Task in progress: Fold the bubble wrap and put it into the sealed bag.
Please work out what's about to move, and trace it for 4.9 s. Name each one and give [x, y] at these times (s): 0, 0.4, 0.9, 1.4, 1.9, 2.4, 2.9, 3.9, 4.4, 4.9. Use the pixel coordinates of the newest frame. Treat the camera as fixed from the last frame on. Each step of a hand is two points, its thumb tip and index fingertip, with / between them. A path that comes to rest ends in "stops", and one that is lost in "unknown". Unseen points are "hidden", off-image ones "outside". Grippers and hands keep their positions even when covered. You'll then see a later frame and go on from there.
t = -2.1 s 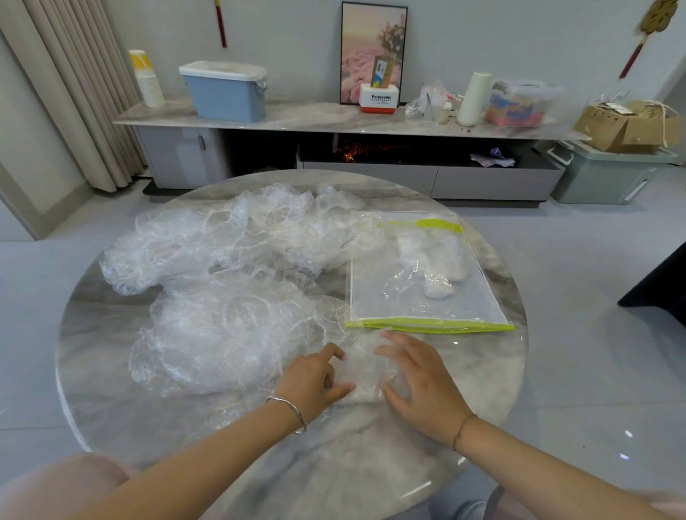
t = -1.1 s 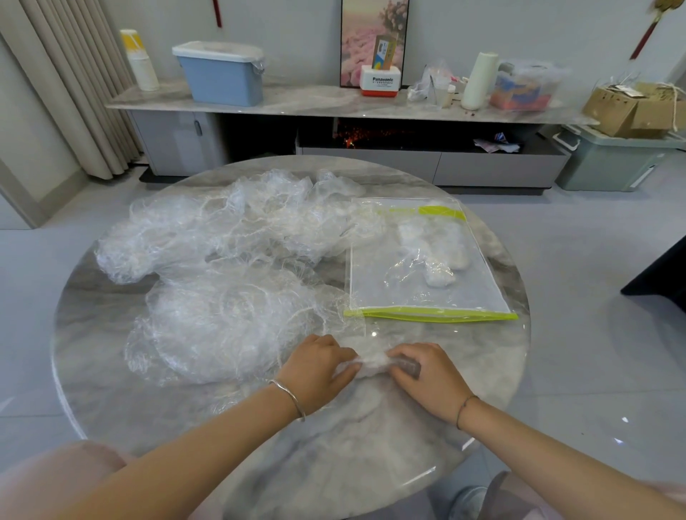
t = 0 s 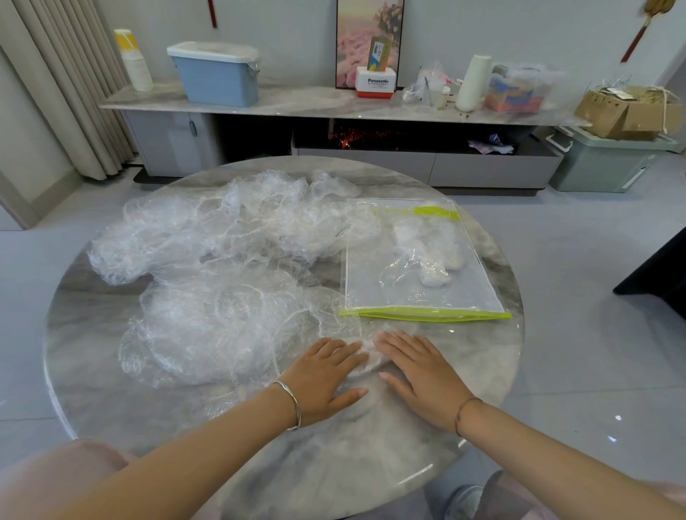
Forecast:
clear plastic wrap piece: [370, 358] [371, 362] [365, 359] [360, 351] [375, 336] [444, 292] [447, 281] [417, 267] [406, 262] [406, 262]
clear plastic wrap piece: hidden hidden [312, 400] [312, 400] [312, 400] [312, 400] [312, 400] [312, 400] [312, 400] [344, 379]
clear zip bag with green seal: [416, 262] [416, 262] [416, 262] [416, 262] [416, 262] [416, 262] [425, 256] [430, 258] [419, 260] [419, 260]
left hand: [366, 388]/[369, 346] [364, 382]/[367, 346] [368, 393]/[364, 351] [347, 349]/[339, 344] [367, 323]/[363, 327] [392, 310]/[390, 282] [390, 255]/[395, 248] [396, 251]/[402, 244] [367, 328]/[357, 286] [330, 450]/[336, 358]
right hand: [378, 371]/[370, 338] [375, 376]/[372, 336] [379, 363]/[375, 363] [367, 350]/[377, 334] [379, 349]/[382, 329] [444, 292]/[452, 294] [446, 286]/[454, 281] [408, 285]/[411, 265] [377, 365]/[369, 329] [382, 407]/[363, 356]

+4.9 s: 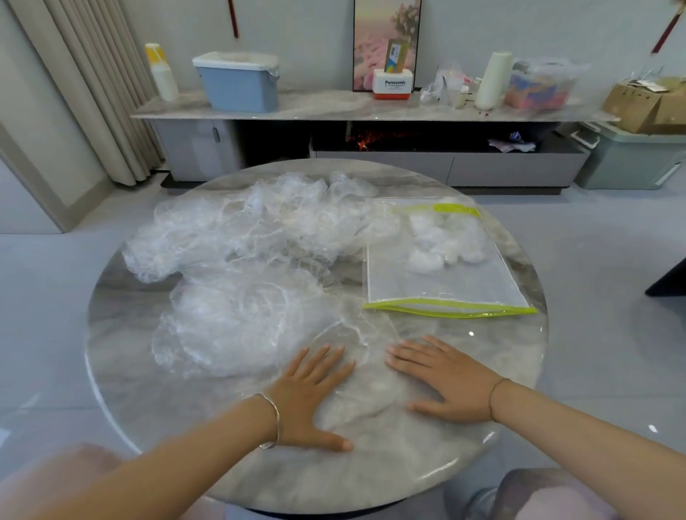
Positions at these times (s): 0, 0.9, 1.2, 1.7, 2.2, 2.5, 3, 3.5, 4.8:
clear plastic wrap piece: [364, 375] [372, 348] [370, 355] [373, 361] [374, 367] [375, 362] [371, 354] [364, 353] [374, 357]
left hand: [351, 443]/[356, 354] [341, 358]/[335, 371] [334, 350]/[327, 358] [365, 378]/[372, 333] [369, 367]/[371, 336] [343, 364]/[359, 343] [358, 362]/[343, 361] [357, 359]/[352, 325] [347, 372]/[363, 356]
right hand: [402, 403]/[382, 354] [412, 350]/[410, 358] [410, 355]/[414, 343] [382, 366]/[377, 328] [381, 359]/[376, 330] [373, 426]/[360, 365] [386, 338]/[388, 351] [377, 385]/[367, 342] [388, 354]/[390, 345]

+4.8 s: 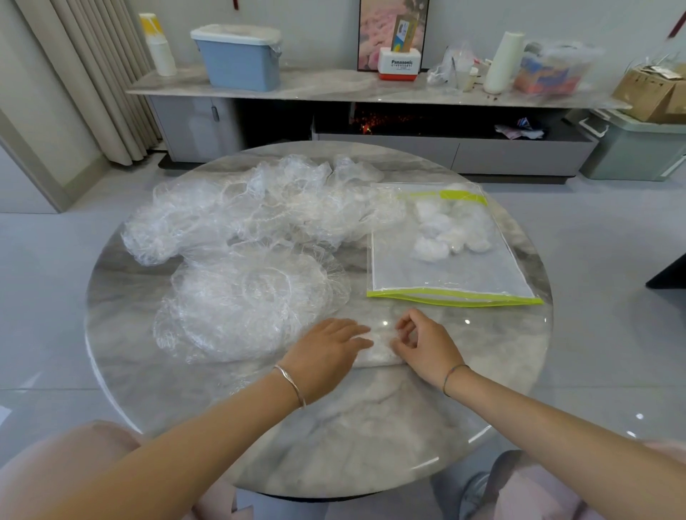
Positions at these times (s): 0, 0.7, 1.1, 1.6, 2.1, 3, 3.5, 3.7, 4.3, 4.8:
clear plastic wrap piece: [378, 344] [372, 352] [374, 350] [373, 338] [460, 277] hidden hidden hidden hidden hidden
clear plastic wrap piece: hidden hidden hidden hidden hidden hidden hidden hidden [336, 318] [374, 356]
clear zip bag with green seal: [445, 247] [445, 247] [445, 247] [445, 247] [445, 247] [463, 246] [446, 251] stops
left hand: [352, 359]/[368, 344] [350, 363]/[368, 336] [365, 348]/[351, 359] [375, 319]/[364, 325] [412, 298]/[404, 259] [422, 244]/[418, 246] [305, 303]/[293, 269] [313, 323]/[297, 285] [344, 342]/[350, 339] [335, 424]/[351, 341]
right hand: [393, 342]/[395, 333] [388, 385]/[370, 360] [380, 347]/[388, 345] [382, 340]/[388, 328] [469, 282]/[474, 279] [447, 277]/[461, 256] [369, 321]/[366, 299] [344, 323]/[346, 300] [366, 323]/[352, 312] [420, 374]/[394, 362]

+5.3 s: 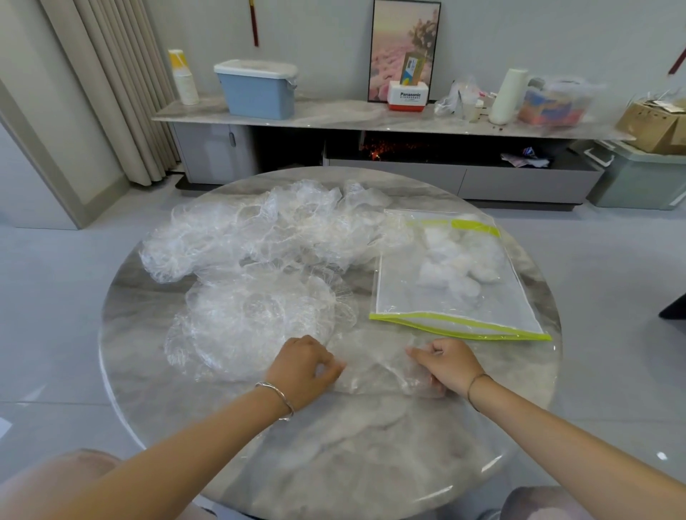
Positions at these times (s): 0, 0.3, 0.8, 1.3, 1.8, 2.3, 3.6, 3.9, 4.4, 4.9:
clear plastic wrap piece: [381, 362] [379, 364] [373, 368] [372, 376] [374, 354] [369, 353] [369, 360] [367, 366] [375, 365] [364, 369]
left hand: [348, 362]/[327, 378] [342, 355]/[335, 339] [362, 379]/[360, 344] [353, 377]/[357, 353] [345, 386]/[353, 353] [345, 361]/[338, 364] [354, 353]/[349, 354] [351, 362]/[353, 331] [364, 381]/[371, 359] [350, 382]/[368, 359]
right hand: [404, 347]/[427, 366] [414, 338]/[422, 328] [396, 386]/[383, 340] [382, 436]/[372, 399] [399, 366]/[397, 372] [393, 355]/[386, 336] [388, 354]/[392, 362] [383, 358]/[391, 360] [384, 362]/[379, 354] [371, 392]/[370, 377]

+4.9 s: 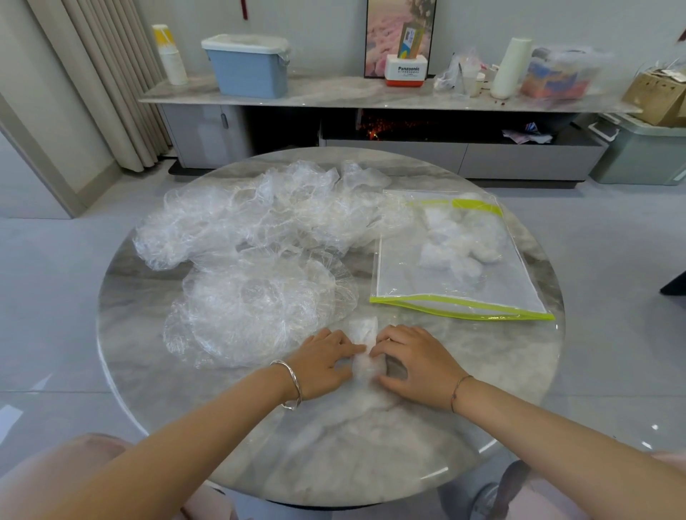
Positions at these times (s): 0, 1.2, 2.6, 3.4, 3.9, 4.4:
clear plastic wrap piece: [366, 352] [402, 320] hidden hidden hidden hidden
clear zip bag with green seal: [453, 256] [453, 256] [468, 260] [452, 257] stops
left hand: [351, 366]/[370, 341] [404, 308]/[387, 311] [435, 239]/[442, 232] [411, 283]/[404, 254] [298, 325]/[284, 291] [333, 340]/[346, 324]
right hand: [373, 374]/[372, 360] [408, 317]/[408, 317] [437, 303]/[436, 290] [422, 326]/[419, 301] [360, 323]/[354, 307] [348, 332]/[337, 290]

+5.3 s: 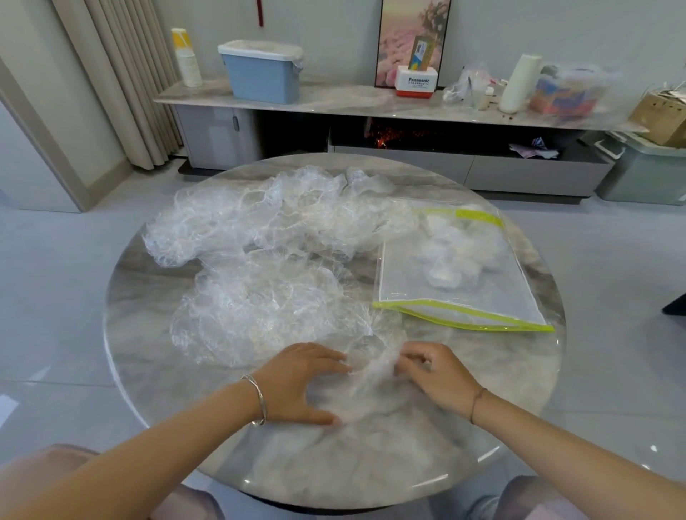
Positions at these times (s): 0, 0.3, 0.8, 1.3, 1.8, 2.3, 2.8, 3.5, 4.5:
left hand: [345, 421]/[354, 366] [332, 357]/[331, 354] [353, 362]/[354, 344] [359, 366]/[362, 357] [334, 375]/[349, 361] [351, 358]/[332, 371] [347, 345]/[351, 317] [344, 363]/[352, 355] [359, 369]/[365, 357]
right hand: [393, 355]/[393, 374] [395, 341]/[411, 349] [383, 372]/[371, 331] [377, 369]/[369, 336] [371, 404]/[361, 386] [397, 351]/[392, 359] [370, 391]/[361, 346] [382, 369]/[371, 355] [383, 369]/[372, 355]

